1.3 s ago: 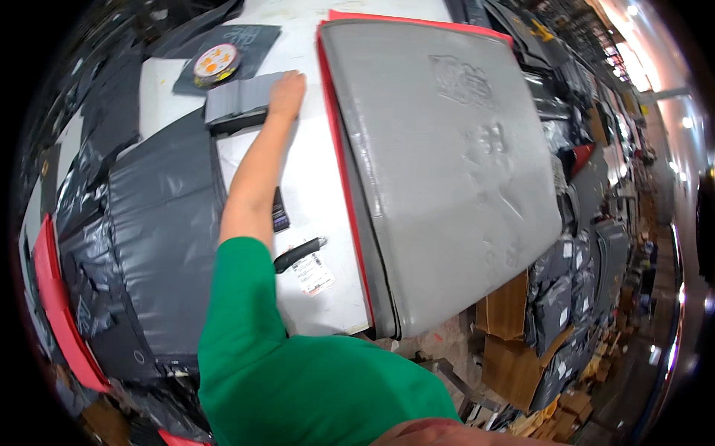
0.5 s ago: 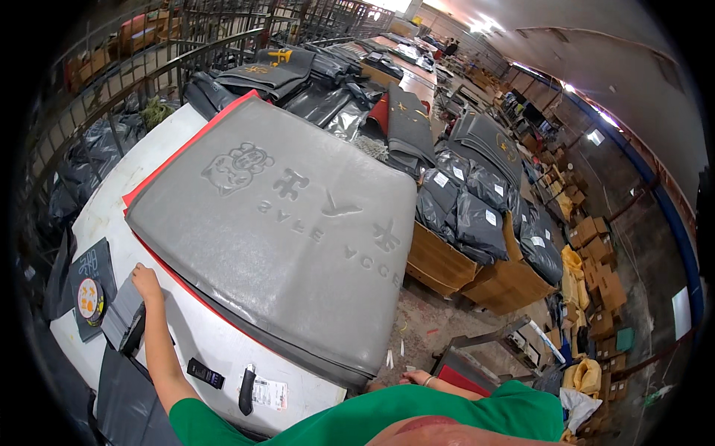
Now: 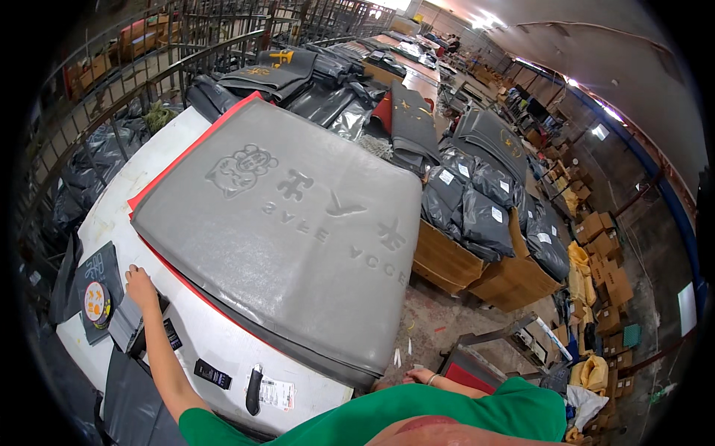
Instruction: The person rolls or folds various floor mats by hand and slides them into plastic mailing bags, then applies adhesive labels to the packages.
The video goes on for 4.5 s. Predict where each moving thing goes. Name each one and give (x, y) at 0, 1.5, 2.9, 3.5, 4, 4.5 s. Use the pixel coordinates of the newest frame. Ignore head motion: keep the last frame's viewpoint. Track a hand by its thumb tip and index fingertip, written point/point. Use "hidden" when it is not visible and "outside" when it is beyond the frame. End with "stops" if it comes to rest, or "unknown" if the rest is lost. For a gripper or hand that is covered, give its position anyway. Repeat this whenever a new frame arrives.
small white adhesive tag: hidden (349, 366) (366, 360) (375, 366) (375, 371) (351, 368)
left hand: (138, 275)/(137, 277) (340, 364)/(332, 350) (378, 373)/(361, 345) (382, 374)/(365, 348) (375, 375)/(362, 352) (344, 371)/(345, 352)
right hand: (407, 370)/(402, 372) (351, 365)/(342, 367) (386, 353)/(379, 336) (385, 360)/(374, 353) (378, 358)/(370, 353) (367, 350)/(364, 348)

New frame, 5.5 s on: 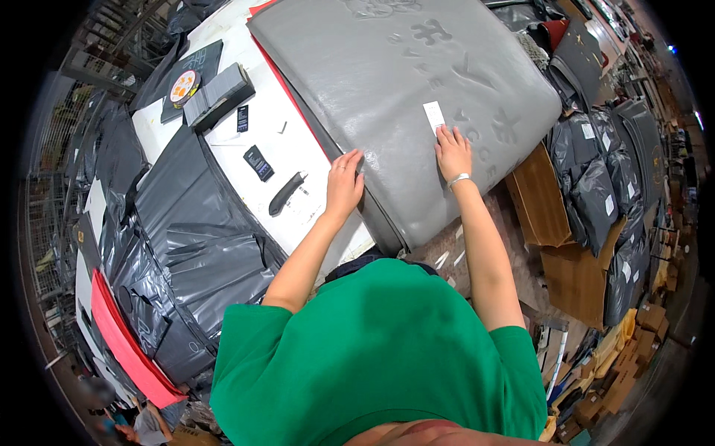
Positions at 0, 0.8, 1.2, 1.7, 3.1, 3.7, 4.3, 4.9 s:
gray floor mat with gold lettering: (413, 100) (406, 104) (421, 97) (505, 81) (431, 93) (424, 74) (429, 89) (448, 89)
gray shaggy cleaning mitt: (534, 50) (534, 50) (534, 50) (534, 50) (534, 50) (523, 51) (545, 132) (527, 35)
left hand: (360, 176)/(361, 154) (431, 139)/(438, 119) (429, 141)/(438, 124) (440, 5)/outside (350, 60)/(335, 58) (390, 72)/(389, 55) (386, 69)/(387, 53) (409, 111)/(422, 91)
right hand: (437, 146)/(439, 130) (428, 255)/(420, 263) (478, 268)/(460, 282) (607, 149)/(591, 133) (513, 227)/(504, 232) (529, 51)/(534, 45) (556, 126)/(553, 118) (491, 214)/(473, 222)

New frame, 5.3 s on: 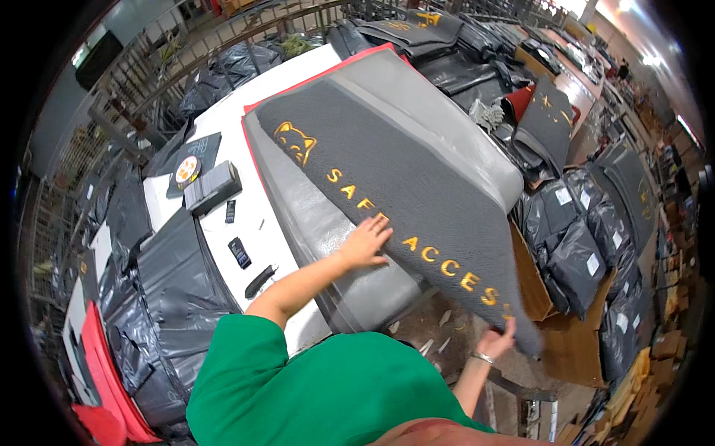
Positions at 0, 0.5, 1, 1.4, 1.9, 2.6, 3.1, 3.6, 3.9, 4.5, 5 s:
gray floor mat with gold lettering: (397, 195) (392, 166) (380, 195) (377, 205) (368, 192) (378, 197) (382, 196) (428, 234) (401, 241) (406, 251) (368, 328)
gray shaggy cleaning mitt: (486, 114) (486, 114) (486, 114) (487, 112) (376, 60) (515, 105) (490, 122) (490, 122) (490, 122) (490, 122) hidden
left hand: (390, 261)/(393, 230) (418, 286)/(419, 290) (327, 175)/(324, 155) (300, 204)/(304, 187) (301, 205)/(305, 187) (304, 191)/(302, 171) (293, 170)/(280, 162) (404, 284)/(405, 288) (349, 237)/(364, 246) (388, 290)/(378, 290) (295, 359)/(289, 351)
right hand: (514, 318)/(513, 314) (337, 209)/(337, 187) (469, 192)/(468, 188) (479, 122)/(486, 118) (387, 78)/(383, 70) (523, 167)/(529, 157) (431, 265)/(440, 267) (499, 248)/(507, 232) (354, 294)/(371, 272) (443, 245)/(449, 234) (382, 358)/(390, 336)

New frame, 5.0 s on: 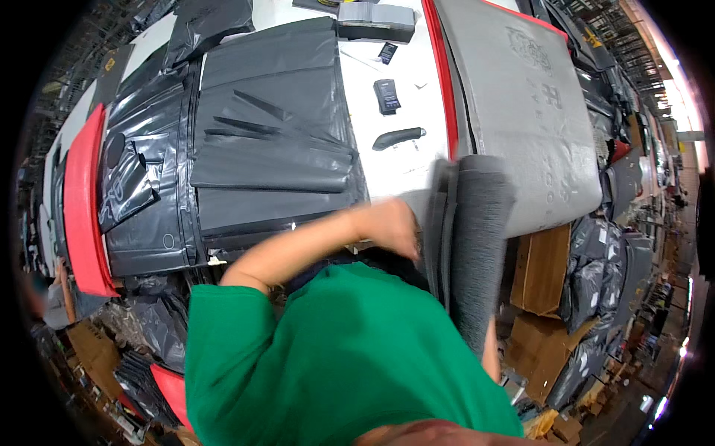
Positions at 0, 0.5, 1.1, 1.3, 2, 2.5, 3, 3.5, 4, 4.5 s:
gray floor mat with gold lettering: (469, 240) (439, 257) (381, 223) (357, 233) (339, 223) (364, 233) (335, 207) (352, 215) (341, 186) (281, 200)
dark gray plastic mailing bag: (274, 128) (259, 132) (248, 146) (245, 143) (212, 138) (230, 138) (249, 106) (236, 149) (234, 134) (257, 97)
left hand: (415, 240)/(403, 229) (269, 177)/(268, 165) (281, 230)/(288, 216) (246, 236)/(252, 224) (218, 216)/(225, 193) (251, 239)/(257, 225) (240, 208)/(223, 197) (237, 234)/(233, 239) (286, 216)/(286, 219) (228, 195)/(229, 194)
right hand: (473, 274)/(482, 257) (435, 306)/(456, 296) (414, 251)/(431, 225) (394, 245)/(407, 213) (372, 229)/(387, 205) (370, 220)/(386, 203) (364, 200)/(381, 180) (373, 199)/(386, 182) (343, 141)/(372, 115) (320, 150)/(344, 131)

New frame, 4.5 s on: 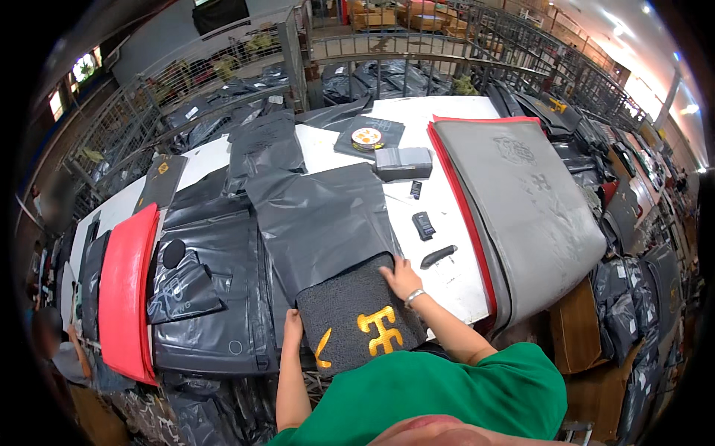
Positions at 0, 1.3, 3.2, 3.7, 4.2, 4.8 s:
dark gray plastic mailing bag: (324, 229) (358, 258) (341, 275) (333, 279) (333, 274) (338, 277)
left hand: (296, 311)/(295, 311) (180, 247)/(195, 245) (381, 368)/(381, 369) (273, 360)/(274, 340) (278, 329)/(285, 346) (326, 316)/(290, 302)
right hand: (383, 270)/(398, 254) (479, 128)/(461, 128) (424, 344)/(419, 343) (436, 314)/(418, 305) (415, 257)/(412, 266) (378, 302)/(387, 278)

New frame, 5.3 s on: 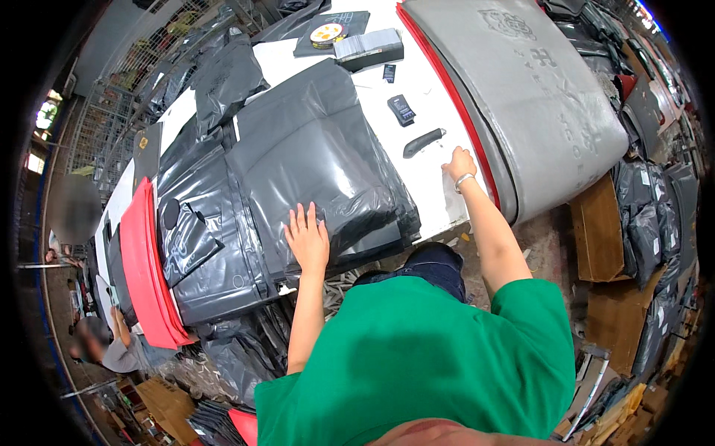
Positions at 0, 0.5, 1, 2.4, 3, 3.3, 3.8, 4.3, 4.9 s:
gray floor mat with embossed backing: (531, 100) (531, 100) (531, 100) (531, 100) (531, 100) (531, 100) (531, 100) (531, 100) (536, 120)
dark gray plastic mailing bag: (318, 178) (313, 187) (295, 198) (295, 192) (307, 161) (332, 34) outside hidden hidden
white printed shipping label: (436, 164) (440, 159) (359, 187) (324, 192) (344, 184) (372, 98) hidden hidden hidden
left hand: (321, 222)/(311, 205) (320, 224)/(312, 206) (354, 232)/(357, 227) (293, 308)/(290, 304) (273, 169)/(263, 167) (277, 128)/(263, 95) (296, 202)/(302, 192) (460, 246)/(465, 245) (520, 241)/(514, 251)
right hand: (450, 163)/(457, 154) (458, 151)/(459, 159) (387, 213)/(379, 207) (323, 205)/(316, 187) (389, 217)/(393, 187) (368, 134)/(379, 108) (332, 138)/(330, 140) (519, 269)/(513, 263) (546, 292)/(563, 261)

